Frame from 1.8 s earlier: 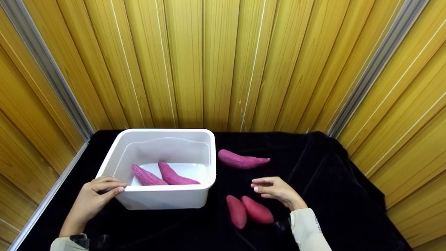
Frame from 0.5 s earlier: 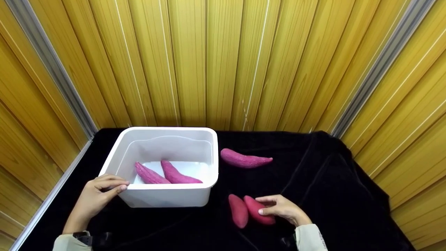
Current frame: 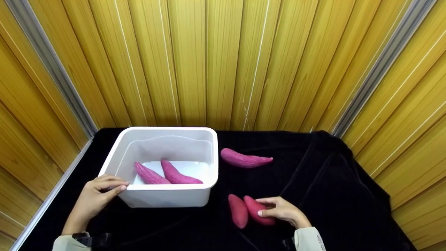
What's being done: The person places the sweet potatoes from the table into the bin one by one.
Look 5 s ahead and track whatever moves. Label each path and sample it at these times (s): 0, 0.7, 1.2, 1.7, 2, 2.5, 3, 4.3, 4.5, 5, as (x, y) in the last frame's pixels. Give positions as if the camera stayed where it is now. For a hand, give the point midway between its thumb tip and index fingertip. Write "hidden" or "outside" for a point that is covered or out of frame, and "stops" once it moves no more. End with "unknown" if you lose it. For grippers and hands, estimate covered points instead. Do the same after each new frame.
plump red sweet potato: (259, 211) (259, 211) (258, 212) (259, 211) (259, 210) (260, 207) (258, 201) (252, 181) (249, 178) (245, 170)
right hand: (261, 209) (261, 209) (261, 208) (261, 208) (262, 208) (263, 205) (262, 199) (256, 179) (254, 176) (248, 167)

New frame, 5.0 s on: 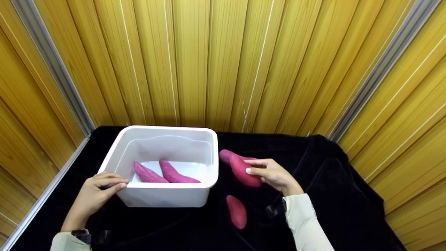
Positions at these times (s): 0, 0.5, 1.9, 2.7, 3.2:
plump red sweet potato: (245, 172) (240, 165) (224, 154) (212, 150) hidden
right hand: (248, 169) (243, 162) (226, 152) (215, 147) unknown

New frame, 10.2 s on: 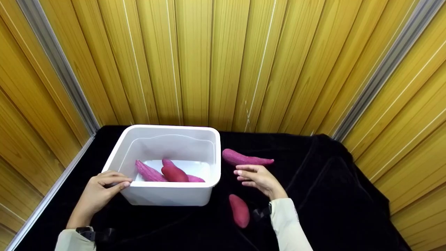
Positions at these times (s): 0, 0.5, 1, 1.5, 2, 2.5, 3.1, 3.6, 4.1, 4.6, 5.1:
right hand: (241, 172) (247, 184) (249, 193) (247, 201) (245, 207) (243, 208) (243, 207) (244, 207) (245, 206) (246, 203) (247, 197)

